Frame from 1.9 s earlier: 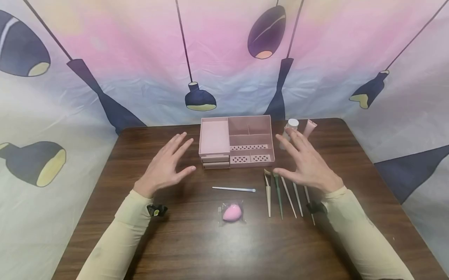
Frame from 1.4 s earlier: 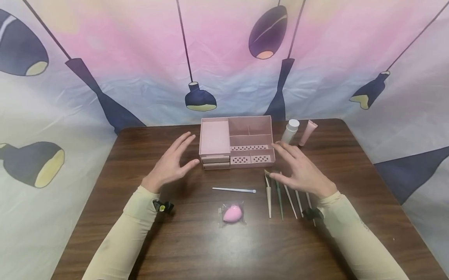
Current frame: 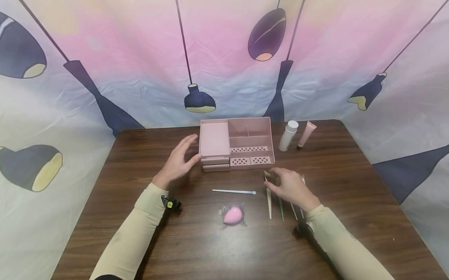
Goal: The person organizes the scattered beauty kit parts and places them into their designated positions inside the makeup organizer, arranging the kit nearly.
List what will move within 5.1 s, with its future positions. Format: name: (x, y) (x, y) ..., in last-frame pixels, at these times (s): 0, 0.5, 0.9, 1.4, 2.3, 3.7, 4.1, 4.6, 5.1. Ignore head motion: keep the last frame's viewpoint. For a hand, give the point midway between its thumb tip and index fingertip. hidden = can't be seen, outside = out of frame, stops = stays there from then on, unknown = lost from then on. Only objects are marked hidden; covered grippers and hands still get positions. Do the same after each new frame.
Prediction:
cream-handled angled makeup brush: (269, 196) (269, 196) (269, 196) (268, 196) (270, 197) (261, 181) (254, 172) (244, 164) (235, 153)
right hand: (262, 178) (261, 182) (259, 182) (260, 184) (260, 185) (252, 170) (244, 160) (234, 150) (225, 139)

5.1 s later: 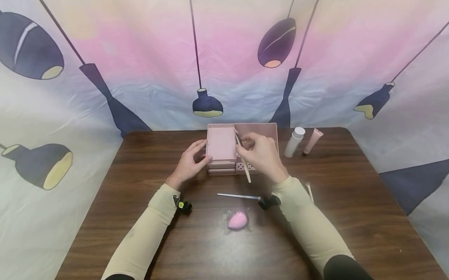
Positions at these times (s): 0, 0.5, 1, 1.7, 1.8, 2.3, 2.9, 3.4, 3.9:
cream-handled angled makeup brush: (243, 157) (237, 153) (231, 145) (226, 141) (226, 141) (223, 139) (220, 139) (217, 140) (217, 143)
right hand: (233, 143) (227, 138) (222, 131) (217, 129) (217, 128) (215, 128) (213, 126) (210, 128) (209, 130)

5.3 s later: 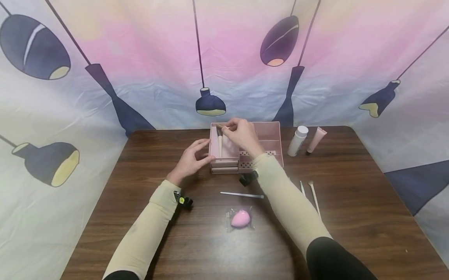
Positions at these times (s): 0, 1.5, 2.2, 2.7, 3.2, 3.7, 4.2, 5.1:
right hand: (218, 127) (255, 139) (271, 146) (282, 154) (284, 163) (286, 173) (283, 180) (280, 186)

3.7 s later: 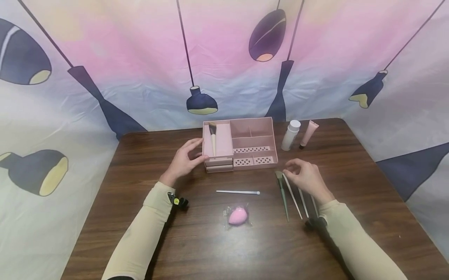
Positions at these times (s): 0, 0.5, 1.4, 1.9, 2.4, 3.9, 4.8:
green-handled makeup brush: (283, 195) (283, 195) (283, 195) (283, 197) (282, 197) (282, 183) (265, 158)
right hand: (280, 169) (277, 176) (275, 181) (274, 183) (273, 184) (271, 169) (256, 146)

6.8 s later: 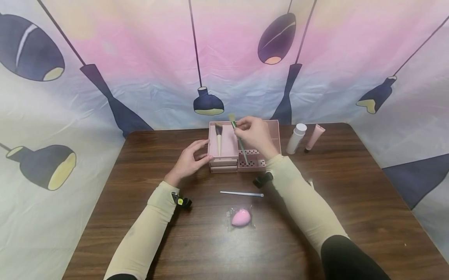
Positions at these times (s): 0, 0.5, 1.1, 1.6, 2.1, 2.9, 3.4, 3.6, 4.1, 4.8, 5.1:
green-handled makeup brush: (239, 140) (234, 137) (229, 137) (226, 138) (223, 139) stops
right hand: (231, 126) (226, 126) (222, 127) (219, 126) (218, 128) (217, 129) (220, 128) (221, 128) (228, 128) (250, 133) (267, 139)

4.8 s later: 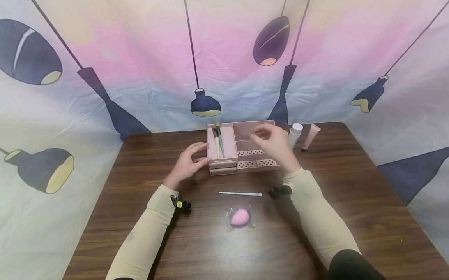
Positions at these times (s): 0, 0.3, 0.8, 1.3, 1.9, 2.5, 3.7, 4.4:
slim cream brush with small tan tip: (312, 195) (312, 195) (312, 195) (312, 195) (312, 195) (312, 200) (313, 194) (299, 178)
right hand: (247, 133) (264, 139) (285, 150) (298, 159) (303, 173) (302, 183) (302, 175) (292, 159)

